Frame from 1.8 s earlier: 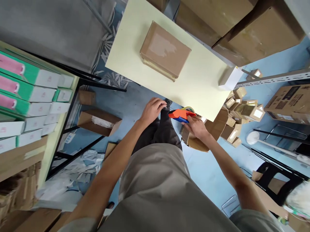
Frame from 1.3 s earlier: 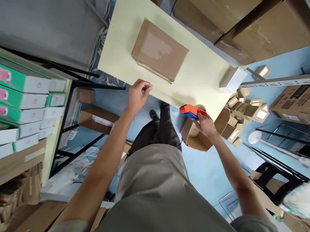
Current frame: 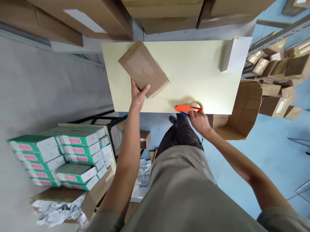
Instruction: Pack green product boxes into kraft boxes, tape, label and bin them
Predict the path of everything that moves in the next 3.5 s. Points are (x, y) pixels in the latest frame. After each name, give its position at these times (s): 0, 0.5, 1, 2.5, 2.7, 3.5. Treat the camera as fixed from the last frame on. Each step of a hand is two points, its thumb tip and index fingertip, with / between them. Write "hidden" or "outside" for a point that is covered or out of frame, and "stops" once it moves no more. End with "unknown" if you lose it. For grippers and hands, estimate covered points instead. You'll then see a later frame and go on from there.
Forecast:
small kraft cardboard box: (144, 69) (151, 73) (145, 85) (144, 91) (142, 91) (122, 89)
orange and blue tape dispenser: (189, 108) (180, 81) (159, 105) (184, 92) (178, 77) hidden
left hand: (151, 83)/(138, 69) (149, 89)/(145, 73) (165, 81)/(156, 64) (163, 107)/(167, 100) (163, 105)/(167, 99) outside
right hand: (188, 114)/(189, 113) (180, 86)/(181, 84) (161, 109)/(159, 107) (180, 99)/(184, 95) unknown

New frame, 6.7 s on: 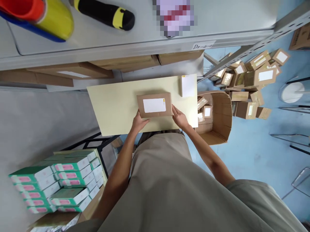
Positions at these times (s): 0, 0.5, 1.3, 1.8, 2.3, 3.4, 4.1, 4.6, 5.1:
white shipping label: hidden hidden (188, 83) (186, 87) (187, 87) (189, 95) (188, 104) (189, 109) (190, 107)
left hand: (149, 118)/(143, 109) (166, 101)/(158, 85) (181, 92)/(181, 86) (180, 89)/(182, 81) (181, 89)/(184, 82) (179, 96)/(184, 87) (181, 103)/(184, 95) (183, 104)/(185, 95) (180, 109)/(188, 96)
right hand: (175, 114)/(170, 105) (186, 97)/(182, 92) (187, 89)/(185, 89) (186, 81)/(186, 72) (183, 79)/(184, 75) (195, 104)/(189, 102) (187, 114)/(183, 114) (193, 122)/(189, 123) (192, 118)/(189, 117)

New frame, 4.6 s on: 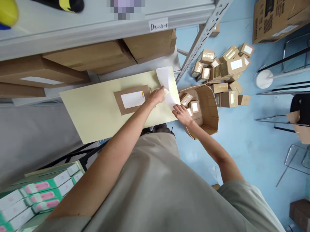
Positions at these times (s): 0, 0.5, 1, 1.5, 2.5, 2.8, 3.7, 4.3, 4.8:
white shipping label: (170, 100) (169, 95) (171, 93) (163, 104) (81, 119) (68, 134) (69, 127) (89, 121) (108, 116)
left hand: (164, 97)/(164, 88) (159, 99)/(165, 86) (164, 96)/(170, 85) (155, 88)/(162, 91) (58, 137)/(68, 138) (49, 141)/(62, 140) (45, 123)/(41, 126) (79, 126)/(90, 124) (99, 119)/(107, 118)
right hand: (176, 111)/(173, 114) (172, 106)/(170, 106) (169, 103)/(167, 104) (170, 101)/(171, 104) (89, 111)/(110, 112) (71, 126)/(83, 124) (66, 129)/(84, 130) (89, 126)/(96, 127) (121, 115)/(122, 117)

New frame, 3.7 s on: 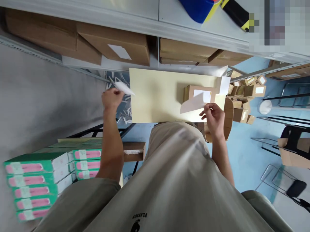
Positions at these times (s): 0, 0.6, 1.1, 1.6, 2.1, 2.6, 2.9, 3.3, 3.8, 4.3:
white shipping label: (193, 104) (199, 103) (206, 103) (210, 103) (204, 105) (202, 97) (199, 96) (198, 96) stops
left hand: (123, 93)/(120, 94) (194, 105)/(188, 105) (207, 104)/(198, 105) (206, 105)/(199, 105) (200, 104)/(193, 105) (192, 95)/(191, 97) stops
right hand: (203, 105)/(203, 109) (203, 107)/(202, 109) (215, 105)/(212, 107) (217, 104)/(215, 107) (215, 115)/(213, 117) (213, 95)/(211, 100) (207, 96)/(206, 99) (206, 96)/(205, 99) (204, 94)/(204, 98) (201, 97)/(202, 90)

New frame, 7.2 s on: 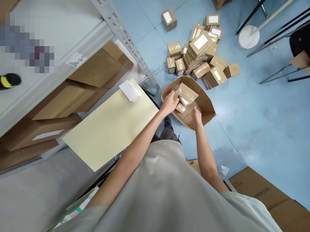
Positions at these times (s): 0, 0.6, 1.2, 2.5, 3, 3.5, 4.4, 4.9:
green product box with pink picture: outside outside outside outside outside (66, 218) (57, 174) (53, 185)
left hand: (177, 99)/(176, 92) (124, 152)/(123, 153) outside outside outside outside/(66, 231) (12, 185)/(22, 177) (2, 197)/(21, 180)
right hand: (193, 106)/(190, 108) (131, 140)/(137, 136) outside/(85, 231) outside outside (59, 218)/(63, 201) (57, 183)/(67, 166) (55, 191)/(71, 179)

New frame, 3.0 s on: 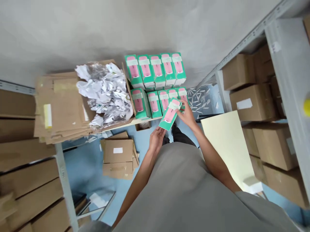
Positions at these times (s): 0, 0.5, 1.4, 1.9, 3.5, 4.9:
green product box with pink picture: (170, 114) (211, 126) (251, 149) (252, 153) (256, 152) (257, 150)
left hand: (162, 127)/(161, 126) (208, 128)/(201, 121) (273, 143)/(266, 139) (280, 150)/(272, 147) (252, 158)/(246, 150) (245, 157)/(250, 150)
right hand: (176, 109)/(178, 101) (222, 132)/(221, 126) (256, 160)/(247, 150) (258, 165)/(244, 156) (280, 157)/(268, 143) (277, 155)/(270, 150)

